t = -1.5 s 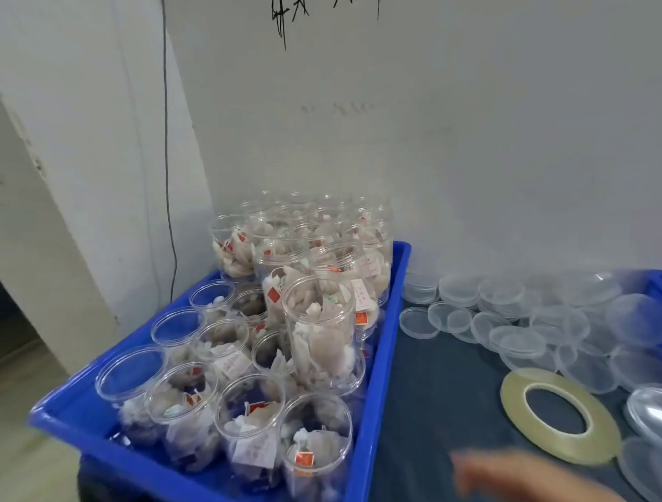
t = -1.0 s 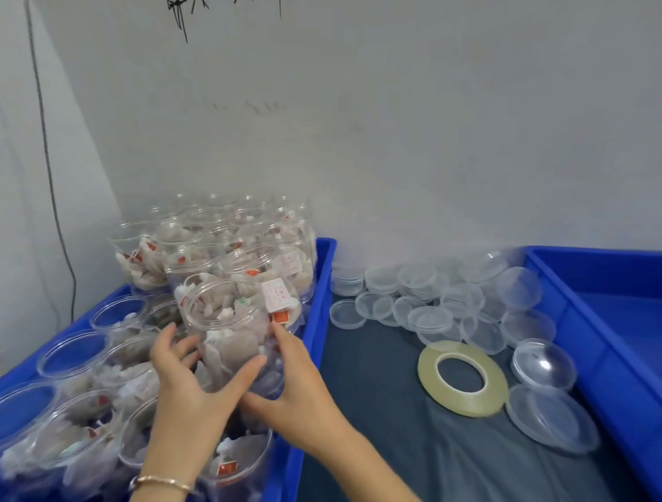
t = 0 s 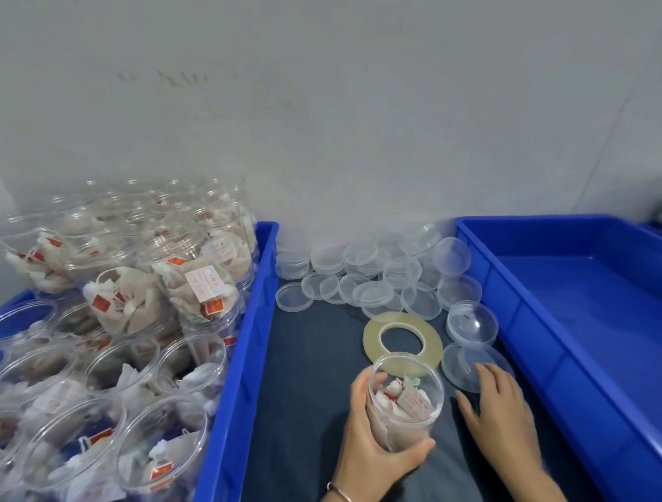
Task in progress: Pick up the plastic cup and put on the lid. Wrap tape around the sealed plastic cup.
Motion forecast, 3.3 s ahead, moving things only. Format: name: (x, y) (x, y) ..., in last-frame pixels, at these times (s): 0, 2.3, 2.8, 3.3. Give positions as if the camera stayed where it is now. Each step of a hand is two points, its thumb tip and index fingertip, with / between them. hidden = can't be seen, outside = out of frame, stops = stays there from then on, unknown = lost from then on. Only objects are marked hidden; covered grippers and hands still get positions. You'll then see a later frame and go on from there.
clear plastic cup of tea bags: (403, 404) hidden hidden (374, 376)
translucent round plastic lid: (471, 365) (370, 363) (372, 360) (374, 357)
right hand: (453, 386)/(477, 358) (329, 394)/(327, 340) unknown

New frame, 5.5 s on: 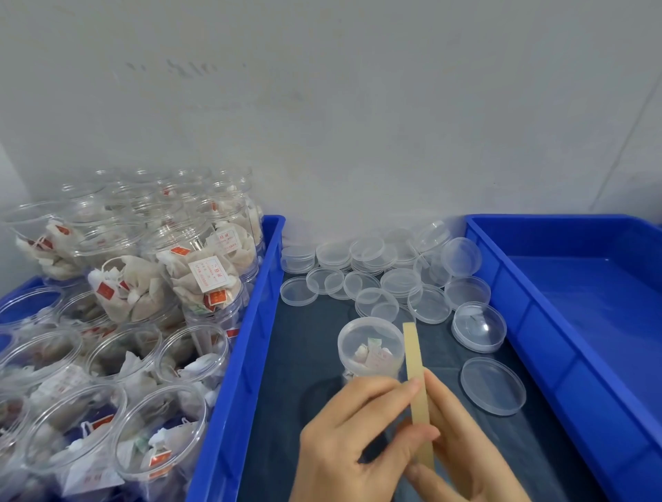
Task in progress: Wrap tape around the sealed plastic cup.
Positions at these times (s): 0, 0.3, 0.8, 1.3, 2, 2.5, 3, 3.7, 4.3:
yellowish tape roll: (418, 393) (435, 409) (420, 382) (426, 389) (439, 389) (452, 364) (466, 337) (467, 352) (459, 349)
left hand: (433, 422)/(424, 382) (427, 386)/(434, 343) (373, 323)/(390, 313) (374, 330)/(376, 338) (387, 331)/(373, 318) unknown
right hand: (398, 469)/(402, 361) (397, 445)/(403, 376) (431, 415)/(408, 375) (453, 417)/(419, 385) (458, 412)/(429, 377) unknown

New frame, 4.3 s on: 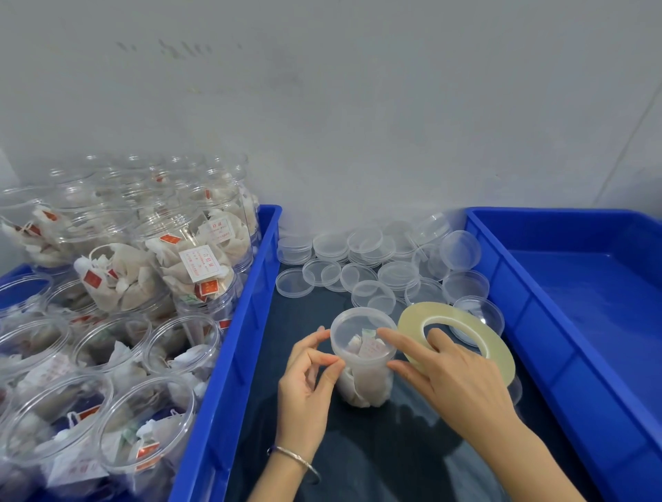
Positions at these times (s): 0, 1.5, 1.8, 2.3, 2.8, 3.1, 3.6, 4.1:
yellowish tape roll: (455, 344) (468, 308) (416, 306) (425, 313) (461, 307) (460, 298) (410, 293) (407, 304)
left hand: (339, 364)/(338, 370) (375, 385)/(349, 341) (364, 390)/(347, 327) (376, 384)/(334, 310) (391, 367)/(348, 313) (382, 378)/(344, 320) (375, 393)/(356, 327) (383, 400)/(351, 323)
right hand: (390, 349)/(382, 341) (453, 333)/(467, 332) (402, 324)/(420, 325) (403, 333)/(412, 329) (445, 341)/(466, 338) (450, 329)/(463, 323) (394, 316)/(409, 308) (398, 321)/(407, 324)

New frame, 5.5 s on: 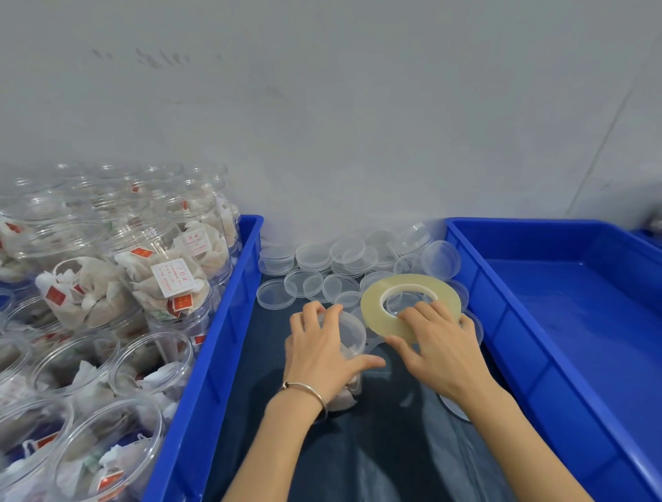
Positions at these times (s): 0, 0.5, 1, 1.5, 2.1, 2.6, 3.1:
clear plastic cup of tea bags: (345, 367) (342, 371) (333, 365) (337, 361) (344, 343) (320, 332) (311, 338)
translucent round plastic lid: (344, 333) (346, 337) (329, 334) (333, 331) (342, 314) (309, 288) (300, 313)
yellowish tape roll: (411, 306) (402, 305) (391, 318) (397, 318) (416, 327) (384, 331) (393, 357)
left hand: (385, 358)/(338, 299) (379, 369)/(346, 305) (363, 341)/(353, 315) (368, 338)/(355, 316) (367, 320)/(361, 303) (334, 292)/(329, 282) (328, 329)/(317, 286)
right hand: (385, 330)/(397, 320) (375, 325)/(386, 311) (367, 329)/(377, 318) (376, 331)/(383, 324) (383, 325)/(396, 330) (347, 350)/(360, 356) (350, 374)/(375, 330)

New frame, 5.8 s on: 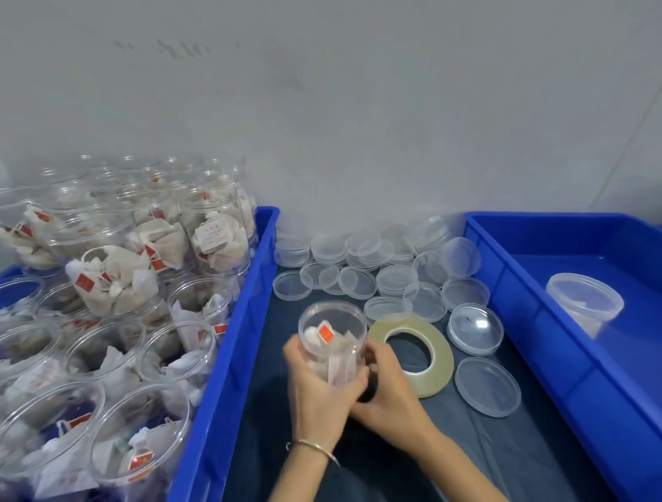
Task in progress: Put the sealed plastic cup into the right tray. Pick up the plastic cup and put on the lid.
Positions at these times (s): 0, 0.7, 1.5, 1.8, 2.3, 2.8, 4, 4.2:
yellowish tape roll: (410, 354) (410, 354) (410, 354) (410, 354) (410, 354) (410, 354) (429, 344) (428, 345)
clear plastic cup of tea bags: (333, 347) (386, 365) (394, 375) (394, 375) (390, 377) (385, 380) (378, 355) (377, 354)
translucent round plastic lid: (487, 386) (492, 383) (398, 345) (396, 347) (395, 349) (385, 353) (378, 331) (376, 329)
left hand: (362, 373)/(310, 333) (408, 405)/(377, 353) (417, 394)/(383, 338) (397, 371)/(394, 352) (406, 384)/(397, 336) (409, 386)/(408, 354) (413, 378)/(369, 323) (420, 381)/(357, 312)
right hand: (330, 404)/(344, 351) (465, 377)/(489, 346) (379, 367)/(390, 318) (359, 364)/(364, 335) (352, 377)/(363, 330) (363, 384)/(337, 358) (414, 325)/(416, 301) (423, 384)/(428, 357)

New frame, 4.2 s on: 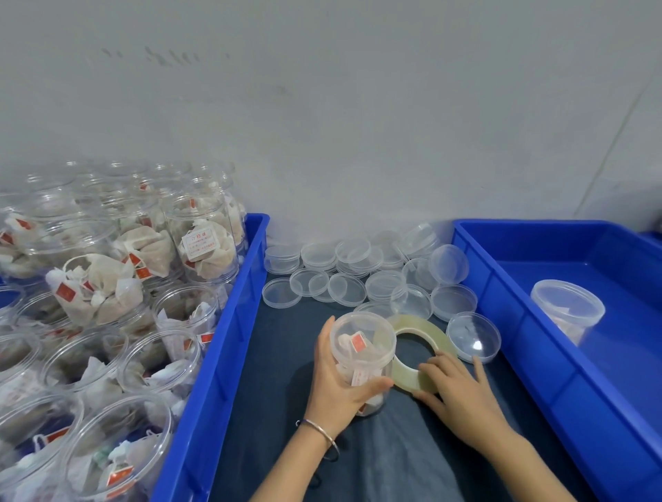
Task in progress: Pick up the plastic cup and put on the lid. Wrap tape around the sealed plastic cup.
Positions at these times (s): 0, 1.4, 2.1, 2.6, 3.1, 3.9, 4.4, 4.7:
yellowish tape roll: (416, 353) (431, 366) (430, 366) (426, 369) (428, 369) (454, 359) (455, 357) (450, 355)
left hand: (406, 389)/(345, 320) (389, 348)/(389, 332) (389, 359)/(384, 343) (381, 341)/(381, 355) (403, 362)/(391, 337) (348, 372)/(347, 380) (335, 375)/(336, 384) (334, 370)/(333, 381)
right hand: (412, 392)/(417, 364) (400, 407)/(407, 385) (395, 415)/(407, 393) (400, 428)/(405, 397) (403, 422)/(410, 396) (424, 378)/(412, 325) (411, 361)/(396, 325) (407, 359)/(394, 326)

